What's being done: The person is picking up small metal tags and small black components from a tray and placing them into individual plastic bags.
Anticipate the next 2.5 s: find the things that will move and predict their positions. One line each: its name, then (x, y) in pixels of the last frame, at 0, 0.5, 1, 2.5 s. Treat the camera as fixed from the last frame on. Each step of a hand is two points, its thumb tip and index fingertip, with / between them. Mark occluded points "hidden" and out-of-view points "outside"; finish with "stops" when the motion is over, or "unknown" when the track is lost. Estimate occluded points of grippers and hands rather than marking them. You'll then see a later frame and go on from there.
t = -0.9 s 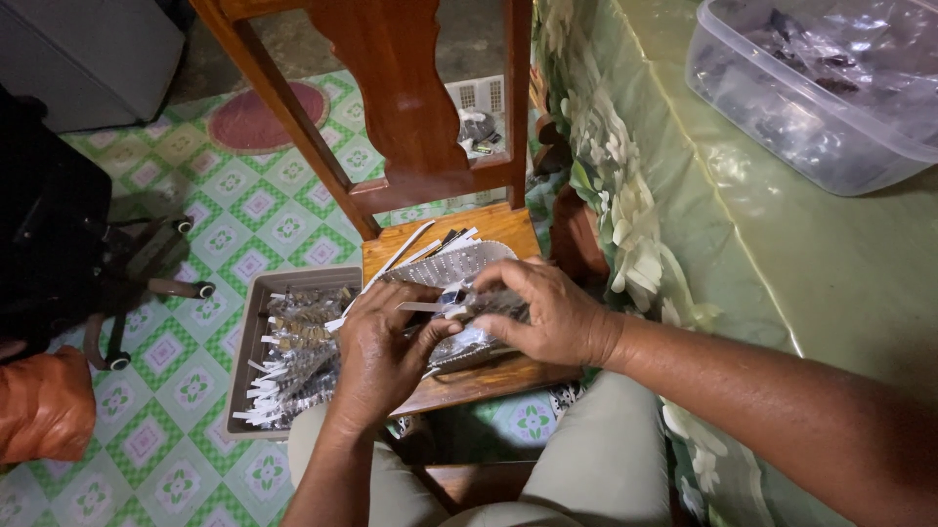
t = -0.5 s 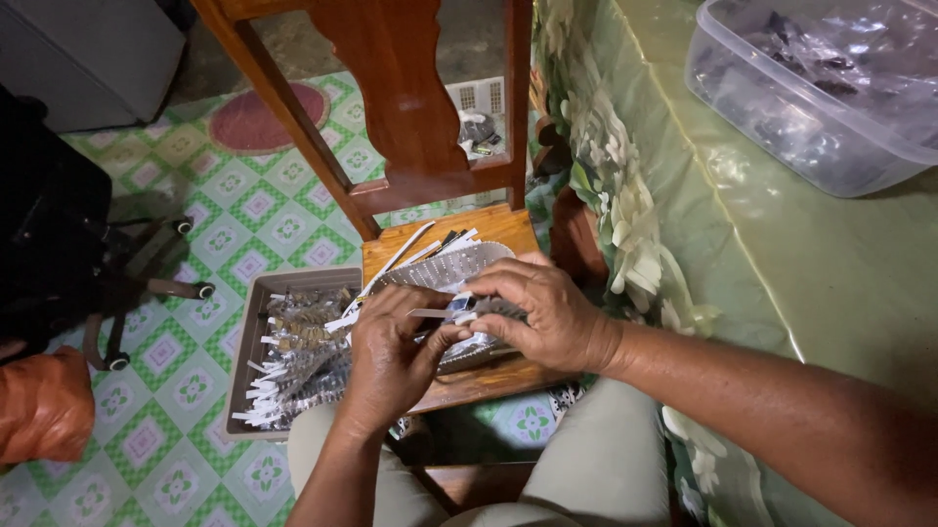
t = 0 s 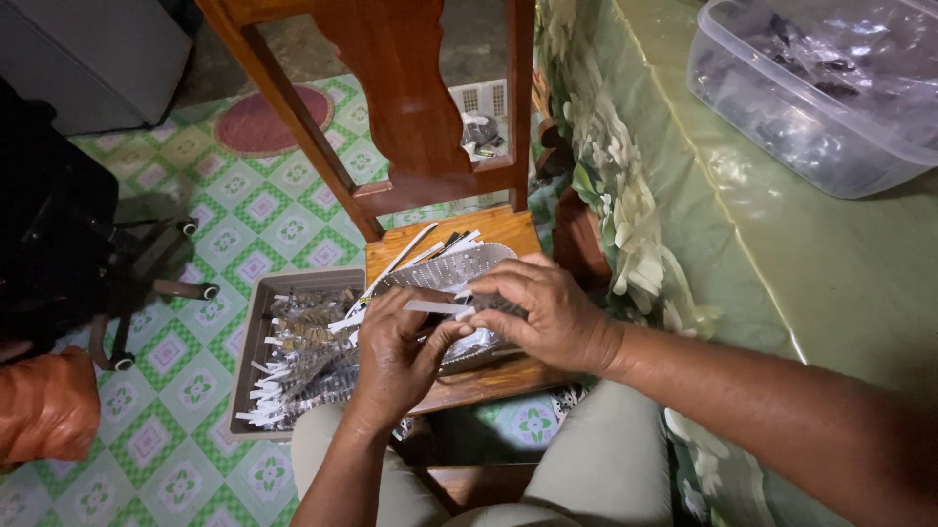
small black component with metal tag: (448, 307) (429, 304) (423, 307) (432, 314)
left hand: (474, 324)/(455, 313) (461, 322)/(439, 291) (450, 325)/(426, 300) (480, 319)/(460, 310)
right hand: (475, 316)/(468, 287) (489, 300)/(470, 265) (491, 292)/(480, 267) (494, 294)/(501, 299)

